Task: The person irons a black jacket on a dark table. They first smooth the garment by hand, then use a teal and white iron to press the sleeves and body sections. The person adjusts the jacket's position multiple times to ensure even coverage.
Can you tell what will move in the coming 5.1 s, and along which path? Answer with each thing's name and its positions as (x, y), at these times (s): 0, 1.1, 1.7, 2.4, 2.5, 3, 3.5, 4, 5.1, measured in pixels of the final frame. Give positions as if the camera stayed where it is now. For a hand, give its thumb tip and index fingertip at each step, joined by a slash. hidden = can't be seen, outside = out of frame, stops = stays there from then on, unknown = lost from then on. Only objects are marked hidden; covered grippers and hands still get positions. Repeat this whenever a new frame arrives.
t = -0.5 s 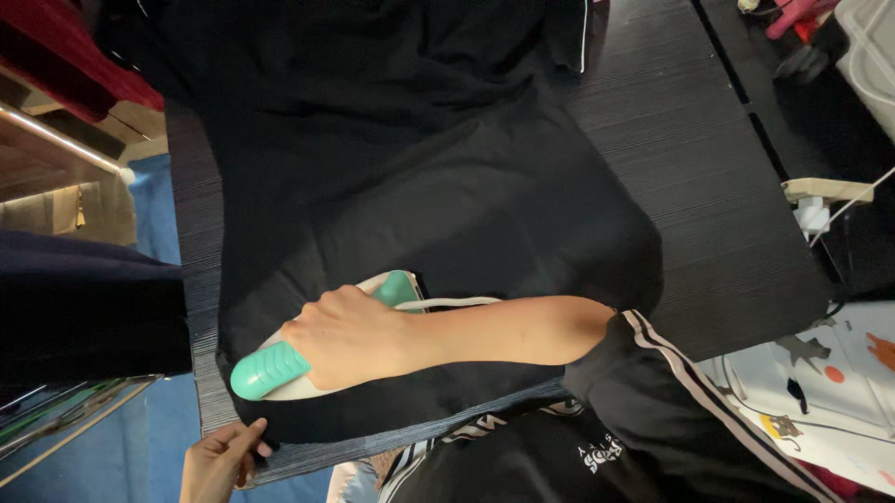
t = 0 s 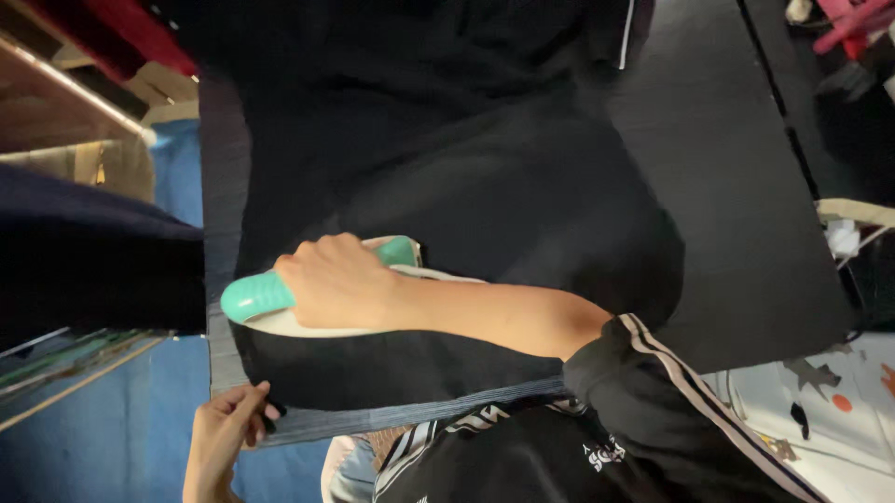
teal and white iron: (324, 291) (424, 349) (424, 346) (455, 270) (453, 267) (495, 303) (542, 261) (713, 158) (794, 100)
left hand: (263, 384)/(270, 409) (265, 398)/(260, 416) (276, 303)/(263, 276) (352, 327)/(310, 290) (358, 330)/(316, 290) (360, 332)/(314, 290) (360, 333)/(315, 291) (359, 336)/(314, 293) (359, 339)/(314, 298)
right hand: (303, 293)/(305, 280) (441, 366)/(435, 344) (431, 372)/(420, 345) (454, 267)/(455, 243) (454, 260)/(456, 242) (503, 314)/(502, 288) (542, 247)/(545, 229) (741, 143)/(752, 138) (838, 105)/(819, 82)

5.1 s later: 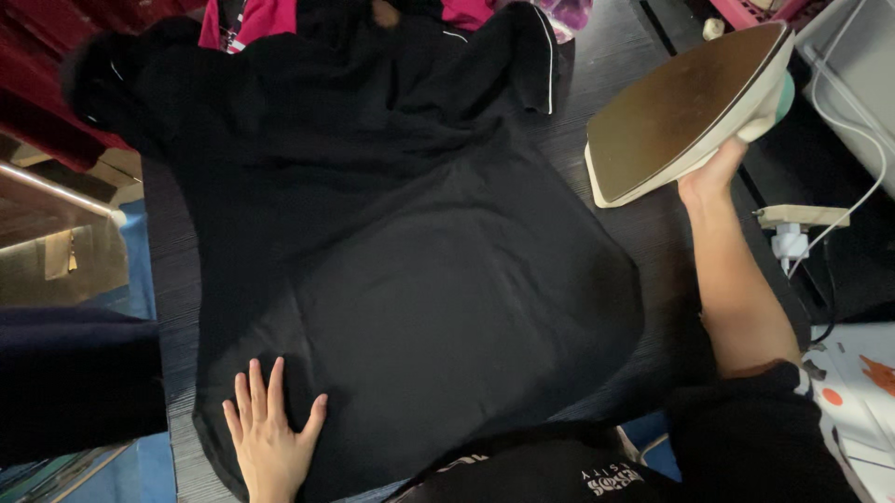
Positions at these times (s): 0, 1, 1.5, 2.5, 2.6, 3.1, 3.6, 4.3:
teal and white iron: (692, 115) (672, 115) stops
black jacket: (385, 231) (385, 231) (371, 230) (378, 265) (378, 268) (380, 292) (394, 302) (385, 302)
left hand: (324, 397)/(274, 362) (228, 356)/(194, 338) (217, 330)/(182, 308) (228, 444)/(218, 447) (222, 437)/(215, 437) (206, 441)/(184, 454) (250, 437)/(224, 451) (305, 400)/(267, 371)
right hand: (739, 111)/(720, 91) (574, 224)/(586, 205) (560, 213)/(561, 212) (609, 281)/(624, 269) (609, 280)/(624, 267) (609, 317)/(628, 288) (612, 271)/(633, 246) (539, 294)/(547, 251)

